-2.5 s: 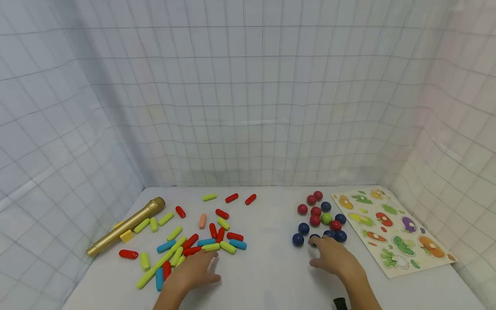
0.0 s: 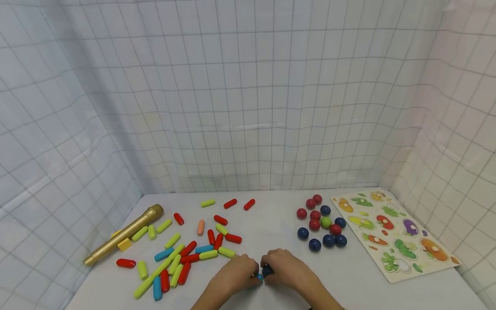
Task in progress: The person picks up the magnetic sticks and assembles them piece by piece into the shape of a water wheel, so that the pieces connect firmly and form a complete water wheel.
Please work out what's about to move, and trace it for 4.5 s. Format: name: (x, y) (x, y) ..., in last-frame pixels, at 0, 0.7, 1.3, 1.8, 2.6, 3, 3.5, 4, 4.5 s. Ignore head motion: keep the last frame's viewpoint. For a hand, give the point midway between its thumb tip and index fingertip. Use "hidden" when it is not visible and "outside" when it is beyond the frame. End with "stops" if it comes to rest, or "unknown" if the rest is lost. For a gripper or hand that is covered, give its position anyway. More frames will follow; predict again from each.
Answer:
light blue magnetic stick: (258, 277) (255, 287) (269, 290) (272, 290) (270, 290) (269, 292) (283, 285) stops
lime green magnetic stick: (227, 252) (227, 252) (229, 256) (229, 252) (254, 276) (256, 277) (263, 285) (265, 287) (267, 287)
red magnetic stick: (184, 273) (184, 273) (184, 273) (184, 273) (184, 273) (184, 273) (187, 278) (189, 283) (191, 288)
left hand: (250, 281) (244, 274) (223, 257) (220, 254) (244, 279) (241, 278) (202, 256) (206, 258) (209, 251)

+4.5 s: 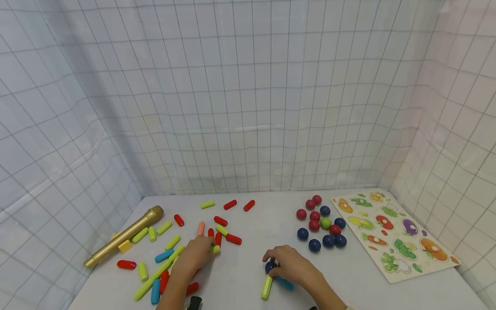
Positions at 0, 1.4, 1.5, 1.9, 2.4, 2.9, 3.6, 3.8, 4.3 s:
lime green magnetic stick: (267, 288) (265, 293) (266, 292) (278, 284) (286, 281) (286, 280) (280, 284) (280, 285) hidden
lime green magnetic stick: (215, 250) (255, 276) (255, 276) (259, 278) (267, 282) (267, 281) (263, 290) (262, 292) (266, 290)
red magnetic stick: (189, 263) (189, 263) (189, 263) (193, 271) (196, 265) (206, 255) (253, 280) (255, 281) (251, 282)
red magnetic stick: (191, 288) (188, 305) (188, 305) (188, 305) (188, 305) (188, 305) (188, 305) (188, 305) (194, 304)
left hand: (209, 252) (247, 280) (243, 277) (192, 267) (192, 264) (201, 258) (244, 278) (245, 278) (193, 299)

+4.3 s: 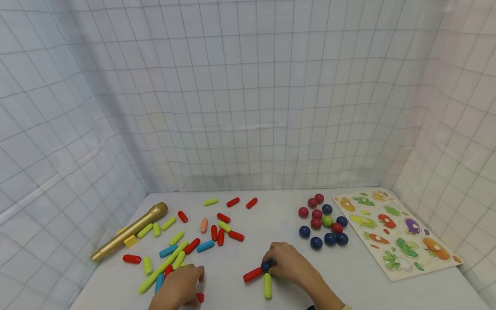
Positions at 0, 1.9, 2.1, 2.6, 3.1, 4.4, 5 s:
light blue magnetic stick: hidden (268, 249) (264, 251) (258, 252) stops
lime green magnetic stick: (267, 286) (274, 284) (278, 281) hidden hidden (277, 272) (278, 275)
red magnetic stick: (253, 275) (251, 269) (252, 271) (254, 279) (255, 278) (266, 285) (263, 286)
red magnetic stick: (197, 298) (257, 282) (261, 283) (267, 285) (268, 282) (252, 281) hidden
light blue magnetic stick: (205, 246) (205, 246) (206, 246) (208, 244) (218, 247) (255, 263) hidden
left hand: (196, 294) (243, 262) (214, 245) (203, 245) (212, 251) (251, 267) (257, 271)
right hand: (257, 268) (256, 268) (256, 268) (253, 269) (254, 265) (267, 251) (300, 246)

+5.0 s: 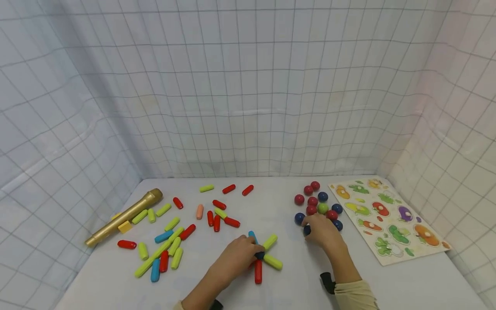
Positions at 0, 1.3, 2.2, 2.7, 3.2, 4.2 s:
dark blue magnetic ball: (260, 254) (259, 257) (259, 256) (258, 256) (262, 265) (261, 263)
lime green magnetic stick: (270, 243) (265, 243) (259, 240) (257, 239) hidden hidden
lime green magnetic stick: (273, 262) (274, 259) (272, 254) (271, 252) (268, 249) (262, 246)
red magnetic stick: (258, 272) (263, 274) (268, 272) (268, 270) (275, 269) (274, 259)
red magnetic stick: hidden (249, 273) (255, 275) (256, 275) (269, 281) (273, 273)
dark blue magnetic ball: (308, 230) (270, 230) (259, 229) (258, 228) (242, 239) (232, 247)
dark blue magnetic ball: (299, 219) (299, 219) (291, 241) (285, 246) (274, 237) (265, 233)
dark blue magnetic ball: (325, 226) (325, 226) (325, 226) (325, 226) (325, 226) (291, 247)
left hand: (253, 258) (253, 258) (251, 257) (251, 258) (258, 267) (256, 265)
right hand: (295, 234) (273, 226) (281, 245) (274, 249) unknown

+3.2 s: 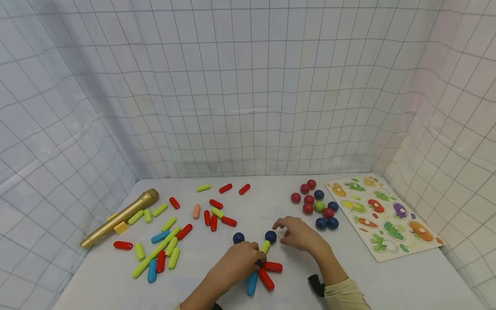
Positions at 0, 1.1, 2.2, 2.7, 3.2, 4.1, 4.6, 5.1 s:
light blue magnetic stick: hidden hidden (247, 285) (257, 284) (258, 281) (259, 281) (264, 282) (269, 275)
lime green magnetic stick: (265, 248) (259, 245) (251, 242) hidden hidden hidden hidden hidden
red magnetic stick: (272, 267) (271, 257) (264, 248) (255, 244) (254, 242) (253, 242) (247, 244) hidden
red magnetic stick: (266, 279) (271, 271) (271, 266) (269, 255) (269, 253) (267, 250) (264, 250) (256, 245)
light blue magnetic stick: (252, 283) (260, 281) (265, 280) (271, 271) (271, 268) (271, 267) (271, 265) (269, 257)
dark blue magnetic ball: (239, 239) (229, 246) (222, 258) hidden hidden hidden (231, 295) (245, 302)
dark blue magnetic ball: (270, 236) (261, 232) (248, 233) (235, 240) (233, 240) (231, 242) (226, 251) hidden
dark blue magnetic ball: (321, 223) (288, 245) (270, 236) (256, 231) (253, 230) (252, 232) (244, 236) (232, 242)
dark blue magnetic ball: (332, 223) (332, 223) hidden (332, 227) (289, 235) (277, 238) (272, 238) (259, 232)

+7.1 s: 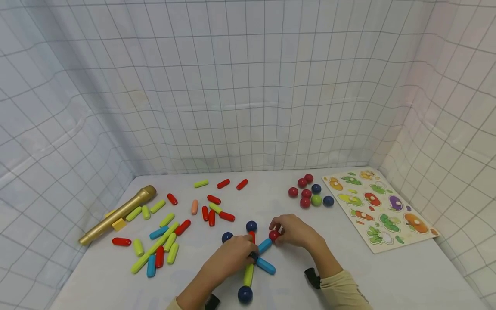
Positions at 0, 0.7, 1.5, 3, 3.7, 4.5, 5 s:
dark blue magnetic ball: (253, 256) (252, 256) (251, 253) (258, 247) (256, 245) (261, 243) (261, 245)
light blue magnetic stick: (266, 266) (266, 262) (264, 250) hidden hidden hidden hidden
lime green magnetic stick: (249, 275) (251, 273) (259, 267) (268, 259) (272, 261) hidden hidden
lime green magnetic stick: hidden hidden (239, 272) (248, 261) (252, 262) (263, 262) (263, 261)
light blue magnetic stick: (264, 245) (261, 242) (251, 236) (257, 230) (255, 229) (252, 233) (253, 233)
dark blue magnetic ball: (245, 294) (251, 293) (268, 283) (278, 273) (283, 270) hidden hidden
dark blue magnetic ball: hidden hidden (228, 285) (239, 275) (244, 278) (263, 280) (263, 280)
dark blue magnetic ball: (227, 238) (223, 242) (214, 257) hidden (229, 258) (240, 269) (240, 269)
dark blue magnetic ball: (251, 226) (245, 226) (228, 233) (236, 226) (233, 231) (232, 244) (233, 244)
red magnetic ball: (274, 235) (268, 231) (251, 224) (258, 218) (253, 219) (244, 222) (245, 222)
red magnetic ball: (305, 202) (296, 216) (286, 233) hidden (283, 227) (274, 219) (275, 219)
red magnetic stick: (212, 218) (212, 218) (212, 218) (212, 218) (212, 218) (214, 226) (232, 225)
left hand: (249, 260) (249, 259) (248, 253) (249, 248) (211, 220) (209, 227) (226, 219)
right hand: (265, 237) (289, 208) (274, 238) (254, 240) (247, 248) (253, 248) (252, 248)

